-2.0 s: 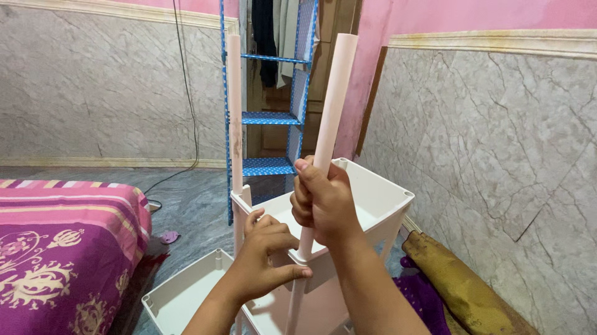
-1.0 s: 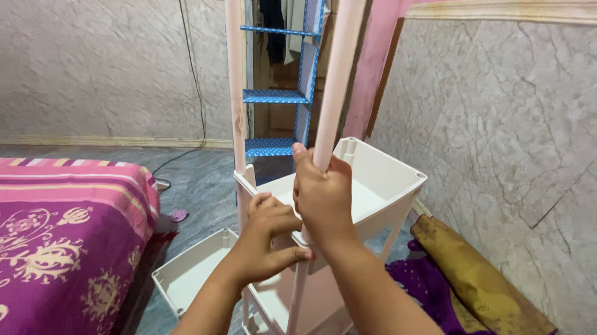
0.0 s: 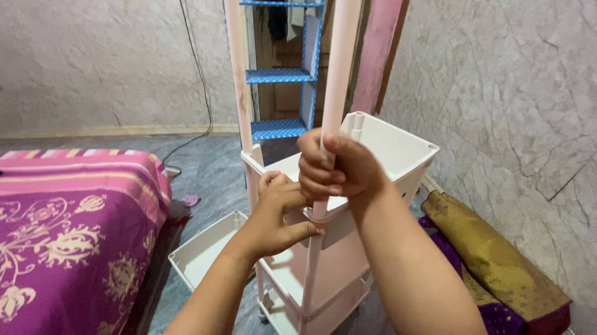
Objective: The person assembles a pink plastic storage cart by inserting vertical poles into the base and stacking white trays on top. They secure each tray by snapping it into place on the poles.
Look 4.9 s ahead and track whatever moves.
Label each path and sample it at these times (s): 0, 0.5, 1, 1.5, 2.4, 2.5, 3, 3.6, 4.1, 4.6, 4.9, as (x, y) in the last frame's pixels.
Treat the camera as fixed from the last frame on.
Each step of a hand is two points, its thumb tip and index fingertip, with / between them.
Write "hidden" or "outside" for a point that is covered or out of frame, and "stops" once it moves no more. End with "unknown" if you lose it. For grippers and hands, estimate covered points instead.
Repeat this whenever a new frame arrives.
pink tiered storage cart: (331, 242) (330, 246) (332, 241) (322, 252) (325, 245) (321, 245) (308, 246) (303, 246) (373, 268) stops
pink plastic pole: (334, 98) (337, 98) (331, 85) (330, 78) (244, 86) stops
left hand: (326, 238)/(321, 210) (325, 239)/(322, 211) (323, 239)/(307, 217) (321, 235)/(318, 208) (270, 209)/(271, 170) (265, 205)/(265, 165) (257, 195)/(245, 152) (235, 186)/(218, 154) (186, 253)/(172, 225) (163, 323)/(151, 303) outside/(160, 330)
right hand: (315, 138)/(330, 165) (304, 134)/(312, 167) (308, 129)/(321, 154) (302, 115)/(301, 137) (302, 192)/(302, 185) (299, 189)/(296, 184) (282, 187)/(281, 181) (259, 195)/(257, 173) (210, 252)/(203, 224) (183, 312)/(175, 288) outside/(169, 316)

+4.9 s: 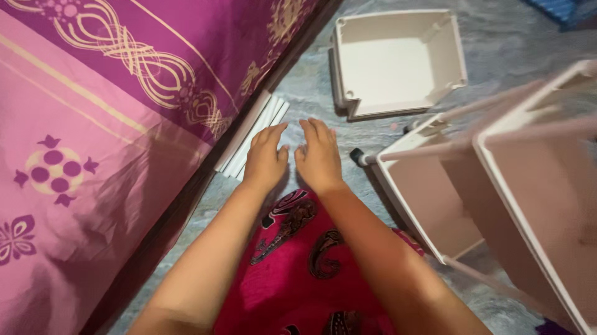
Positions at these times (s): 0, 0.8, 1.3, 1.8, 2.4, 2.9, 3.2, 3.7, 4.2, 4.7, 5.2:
pink tiered storage cart: (508, 205) (508, 205) (508, 205) (508, 205) (508, 205) (508, 205) (541, 183) (506, 143) (536, 188) (554, 239) (542, 234)
pink plastic pole: (272, 124) (281, 123) (288, 131) (310, 130) (508, 151) hidden hidden hidden hidden hidden hidden
left hand: (285, 148)/(284, 124) (274, 154)/(263, 143) (284, 162)/(278, 155) (311, 174)/(302, 157) (417, 241)/(414, 203) unknown
right hand: (300, 147)/(302, 119) (279, 147)/(283, 134) (279, 143)/(282, 145) (302, 143)/(299, 146) (517, 224)/(475, 218) unknown

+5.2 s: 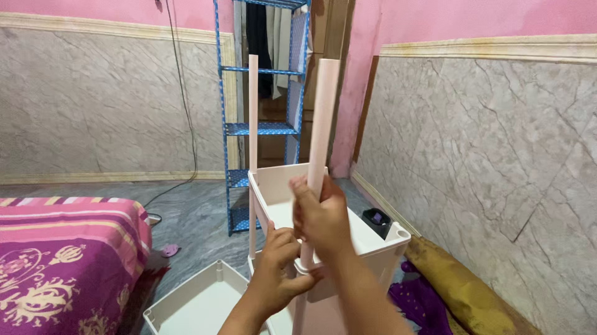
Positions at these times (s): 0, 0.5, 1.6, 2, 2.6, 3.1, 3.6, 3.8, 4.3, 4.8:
pink tiered storage cart: (322, 288) (330, 273) (326, 292) (325, 297) (325, 292) (332, 291) (331, 289) (336, 293) (344, 290) (333, 287)
pink plastic pole: (318, 163) (314, 168) (308, 159) (313, 158) (307, 156) (306, 161) (310, 157) (304, 174) (318, 170) (319, 170)
left hand: (317, 278)/(306, 264) (309, 281)/(303, 258) (310, 283)/(308, 258) (309, 281)/(297, 267) (303, 285)/(302, 256) (309, 287)/(304, 254) (313, 285)/(300, 265) (311, 291)/(303, 259) (316, 288)/(298, 270) (321, 284)/(301, 269)
right hand: (298, 185)/(301, 196) (291, 193)/(291, 210) (295, 191)/(310, 217) (283, 181)/(288, 214) (276, 191)/(287, 213) (283, 205)/(280, 232) (277, 180)/(282, 211) (263, 199)/(285, 226) (283, 187)/(306, 211) (289, 170)/(288, 190)

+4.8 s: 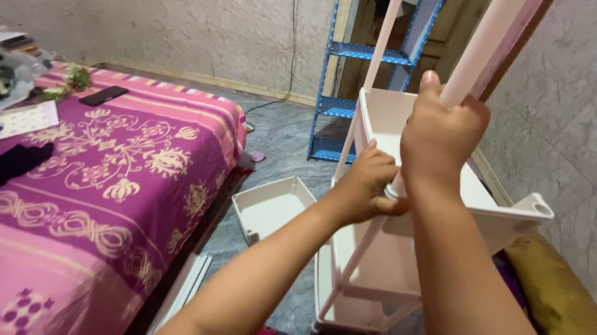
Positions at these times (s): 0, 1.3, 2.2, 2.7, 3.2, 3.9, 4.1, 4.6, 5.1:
pink tiered storage cart: (396, 233) (388, 251) stops
pink plastic pole: (459, 84) (391, 44) stops
pink plastic pole: hidden hidden (202, 253) (211, 260) (220, 269) (238, 229) (244, 212) (278, 187) (350, 189)
left hand: (411, 208)/(393, 188) (262, 206)/(261, 186) (213, 269)/(209, 261) (212, 289)/(206, 278) (218, 290)/(213, 286) (244, 254)/(238, 252) (251, 247)/(251, 251) (275, 245)/(274, 241) (330, 258)/(326, 251)
right hand: (430, 68)/(421, 93) (273, 197)/(280, 175) (225, 252)/(229, 240) (223, 273)/(231, 262) (222, 278)/(228, 270) (233, 236)/(232, 241) (239, 221)/(235, 226) (264, 203)/(256, 202) (327, 215)/(315, 207)

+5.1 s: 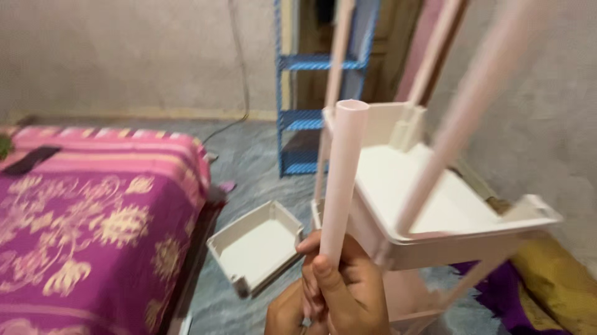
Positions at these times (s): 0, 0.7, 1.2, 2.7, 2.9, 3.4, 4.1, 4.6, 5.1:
pink tiered storage cart: (415, 251) (419, 229) (392, 220) (409, 245) (406, 244) (397, 233) (396, 235) stops
pink plastic pole: (338, 214) outside (558, 89) (427, 78) (447, 73) (455, 82) (440, 94) (431, 90) (443, 85)
left hand: (332, 298)/(325, 289) (494, 239)/(471, 199) (411, 210)/(387, 196) (394, 246)/(377, 221) (395, 242)/(377, 217) (398, 238)/(373, 217) (396, 248)/(377, 219) (390, 240)/(366, 219) (390, 232)/(384, 209)
right hand: (320, 259)/(303, 249) (585, 147)/(531, 173) (552, 95)/(504, 127) (430, 92)/(416, 133) (442, 96)/(425, 135) (438, 98)/(419, 137) (410, 141)/(425, 164) (385, 130)/(394, 157) (394, 135)/(414, 167)

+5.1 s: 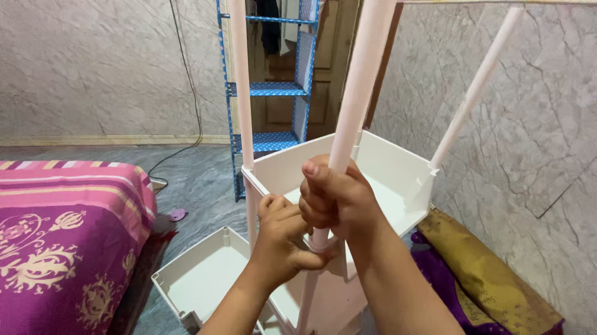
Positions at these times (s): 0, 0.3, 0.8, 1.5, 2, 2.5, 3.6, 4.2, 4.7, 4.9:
pink tiered storage cart: (331, 261) (330, 254) (326, 263) (323, 262) (330, 268) (332, 272) (337, 280) (339, 273) (346, 279) (347, 270)
pink plastic pole: (351, 116) (347, 110) (323, 119) (325, 141) (328, 161) (323, 193) (327, 224) (334, 154) (326, 146) (326, 146)
left hand: (327, 254)/(320, 232) (319, 256)/(302, 237) (325, 248)/(307, 235) (326, 244)/(311, 230) (330, 249)/(308, 234) (327, 242)/(303, 230) (332, 243)/(309, 228) (327, 242)/(317, 223) (329, 247)/(312, 204) (320, 244)/(304, 203)
right hand: (313, 163)/(335, 191) (303, 153)/(307, 188) (310, 158)/(324, 186) (311, 155)/(316, 185) (303, 149)/(323, 180) (309, 145)/(319, 167) (318, 142)/(324, 164) (315, 142)/(326, 173) (321, 217)/(337, 191) (328, 236)/(336, 220)

